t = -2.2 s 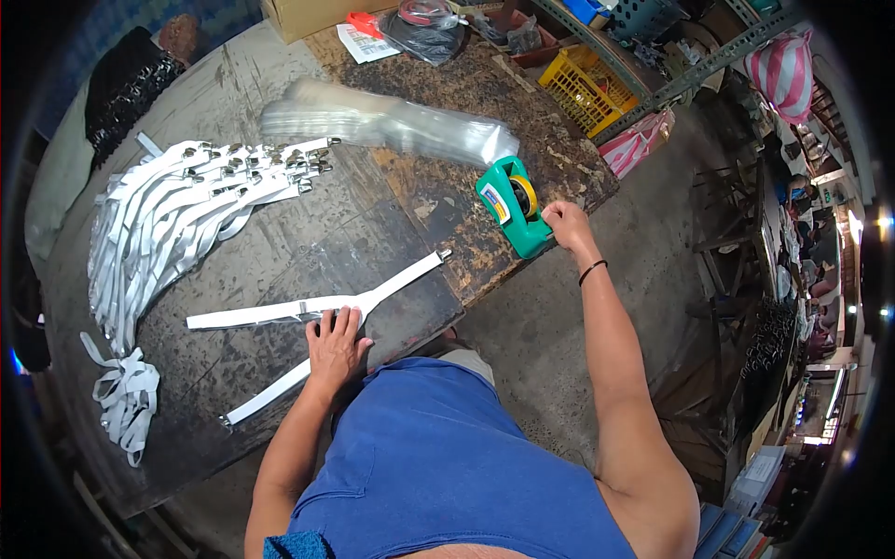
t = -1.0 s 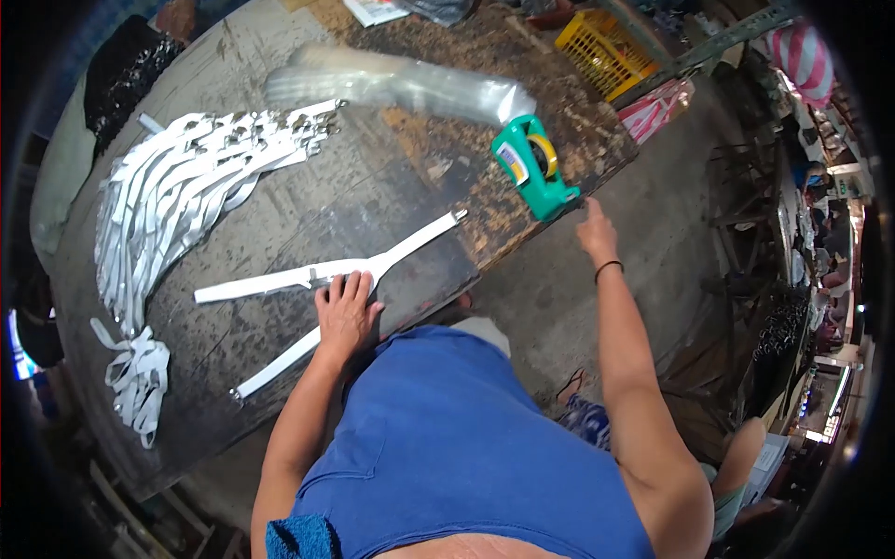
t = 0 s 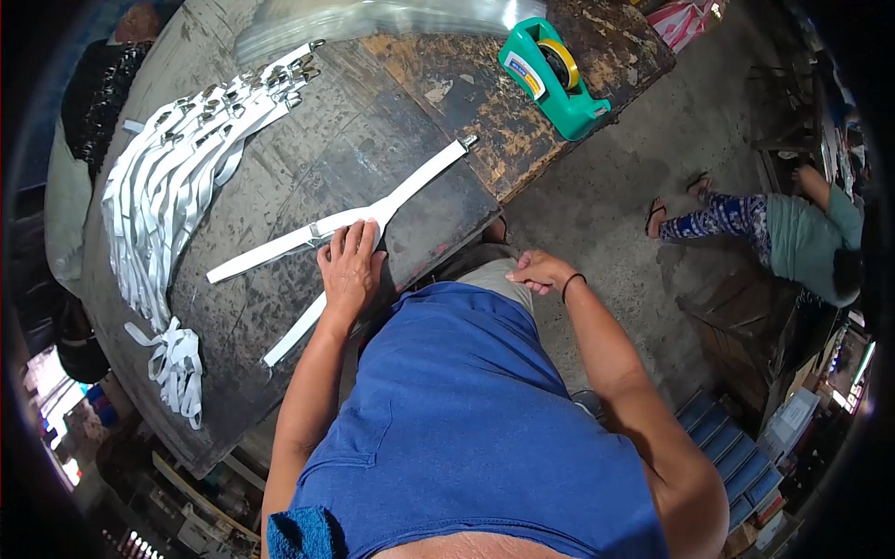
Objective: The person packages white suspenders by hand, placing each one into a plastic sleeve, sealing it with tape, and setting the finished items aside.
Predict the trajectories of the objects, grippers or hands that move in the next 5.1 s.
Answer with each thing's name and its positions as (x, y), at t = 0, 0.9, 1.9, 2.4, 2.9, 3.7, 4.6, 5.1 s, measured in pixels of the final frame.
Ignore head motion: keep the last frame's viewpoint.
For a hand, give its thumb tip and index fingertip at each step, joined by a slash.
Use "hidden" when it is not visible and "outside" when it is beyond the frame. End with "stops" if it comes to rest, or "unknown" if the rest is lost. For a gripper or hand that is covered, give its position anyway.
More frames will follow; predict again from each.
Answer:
piece of clear tape: (510, 275) (531, 264) (391, 213) (362, 214) (364, 213) (367, 215) (370, 202) (373, 210)
right hand: (508, 277)/(519, 272) (532, 256)/(531, 268) (396, 214)/(401, 205) (372, 215)/(372, 208) (373, 212)/(372, 206) (374, 214)/(372, 206) (374, 208)/(374, 184) (375, 210)/(374, 186)

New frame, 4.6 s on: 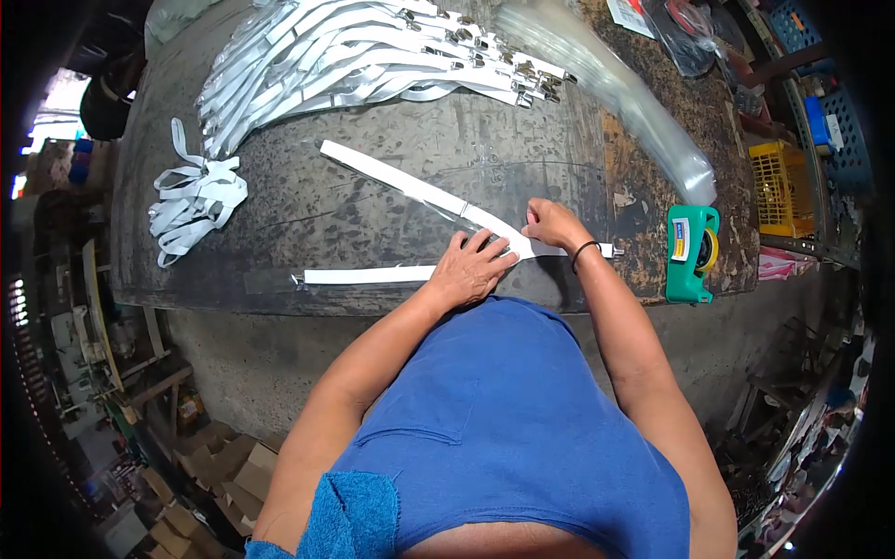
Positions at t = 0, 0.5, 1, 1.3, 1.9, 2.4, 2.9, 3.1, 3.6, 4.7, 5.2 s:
white Y-shaped suspenders in clear sleeves: (515, 245) (516, 245) (511, 242) (511, 240) (532, 230) (537, 226) (546, 223) (552, 221) (561, 220) (549, 225) (531, 233)
left hand: (499, 273)/(516, 255) (498, 274)/(515, 257) (494, 280)/(504, 247) (494, 282)/(503, 249) (491, 284)/(498, 251) (485, 283)/(487, 242) (422, 287)/(407, 247) (317, 282)/(288, 264) (274, 266)/(283, 268) (282, 272)/(270, 274) (268, 273)/(276, 275)
right hand: (525, 240)/(537, 222) (525, 243)/(537, 224) (522, 250)/(537, 230) (520, 253)/(536, 232) (553, 247)/(567, 237) (528, 265)/(541, 223) (512, 276)/(525, 231) (520, 275)/(525, 228) (518, 275)/(529, 225) (517, 272)/(524, 225) (376, 276)/(364, 243)

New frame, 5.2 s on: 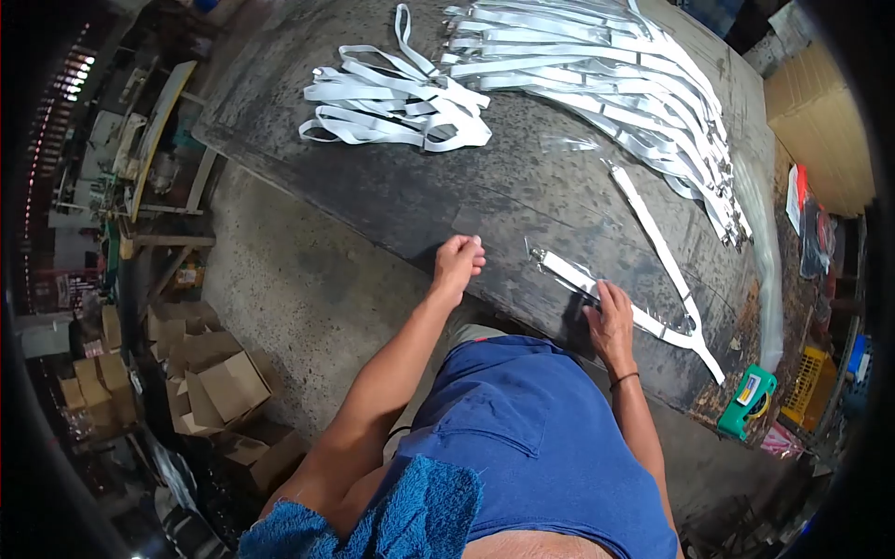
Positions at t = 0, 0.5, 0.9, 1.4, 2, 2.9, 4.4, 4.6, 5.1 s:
left hand: (478, 239)/(478, 244) (516, 269)/(519, 271) (500, 243)/(488, 243) (510, 222)/(462, 205) (567, 317)/(582, 279) (571, 320)/(587, 283) (573, 320)/(586, 283) (571, 319)/(581, 282) (562, 311)/(584, 280)
right hand: (589, 310)/(603, 280) (533, 261)/(540, 246) (542, 261)/(546, 255) (593, 295)/(598, 288) (604, 324)/(609, 313) (593, 326)/(595, 295) (644, 402)/(646, 397) (673, 414)/(674, 412) (747, 445)/(744, 444)

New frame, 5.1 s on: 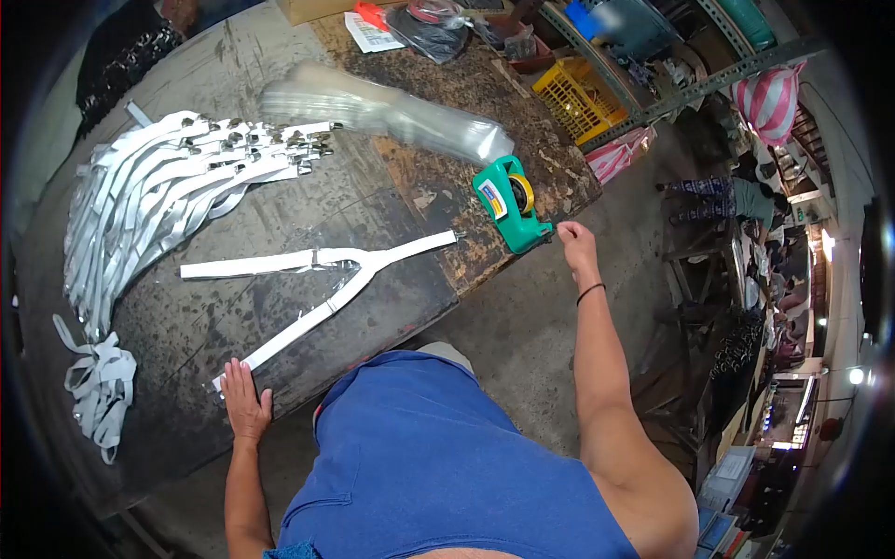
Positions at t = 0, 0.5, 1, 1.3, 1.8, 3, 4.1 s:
piece of clear tape: hidden (537, 216) (548, 234) (545, 237) (487, 315) (454, 365) (247, 354)
right hand: (563, 224)/(562, 225) (538, 217)/(539, 223) (545, 237)/(554, 228) (546, 236)/(551, 229) (486, 320)/(488, 310) (453, 359)/(454, 375) (249, 353)/(254, 348)

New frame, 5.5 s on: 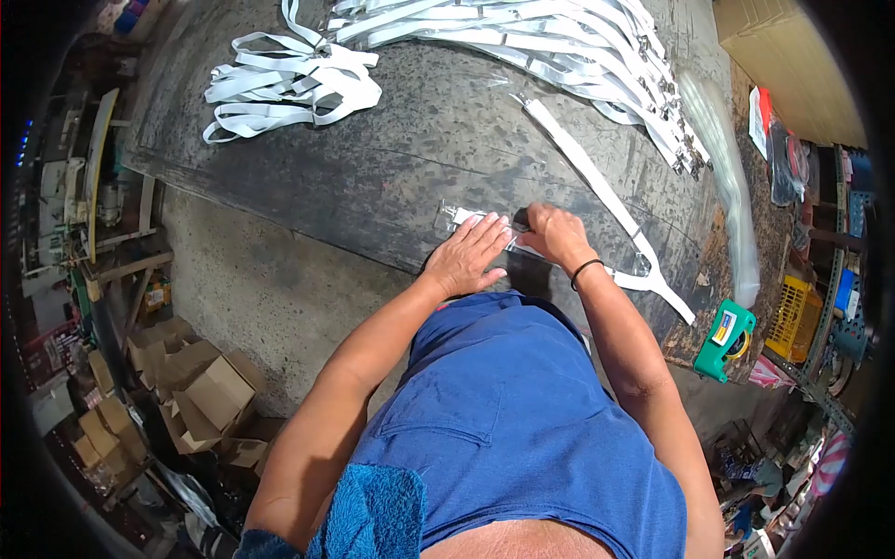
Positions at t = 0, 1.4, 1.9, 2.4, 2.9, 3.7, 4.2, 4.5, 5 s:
white Y-shaped suspenders in clear sleeves: (653, 279) (649, 285) (666, 275) (672, 265) (669, 266) (674, 249) stops
left hand: (502, 272)/(507, 231) (564, 177)/(583, 152) (555, 160)/(581, 148) (561, 192)/(584, 165) (489, 87)/(470, 93) (470, 64)/(475, 66) (555, 116)/(561, 107) (498, 65)/(499, 64) (470, 57)/(479, 64)
right hand: (527, 235)/(537, 223) (650, 296)/(673, 298) (669, 285)/(694, 276) (577, 219)/(611, 193) (576, 222)/(604, 193) (508, 156)/(531, 119) (510, 171)/(527, 134) (509, 159)/(529, 118) unknown

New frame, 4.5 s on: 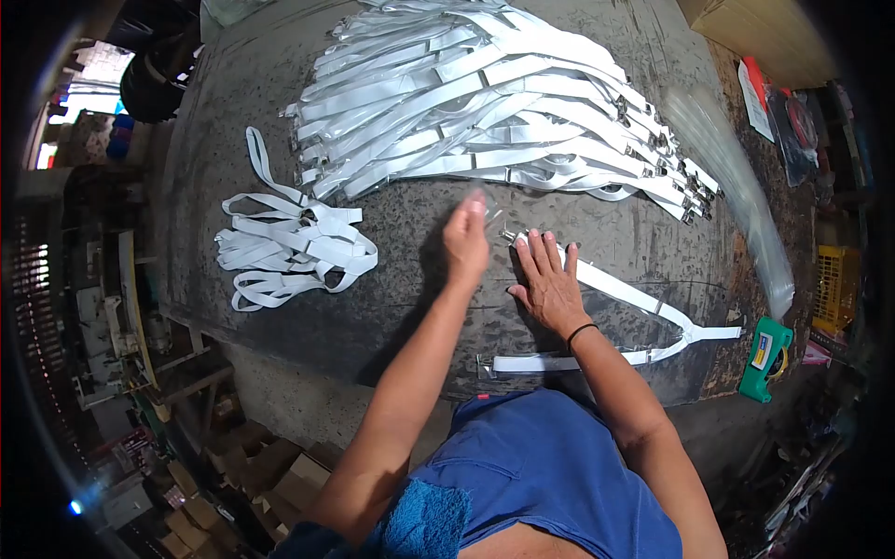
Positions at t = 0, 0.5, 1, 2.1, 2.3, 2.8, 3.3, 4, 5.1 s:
left hand: (475, 201)/(477, 189) (446, 193)/(458, 190) (560, 263)/(563, 242) (563, 302)/(569, 256) (562, 303)/(568, 258) unknown

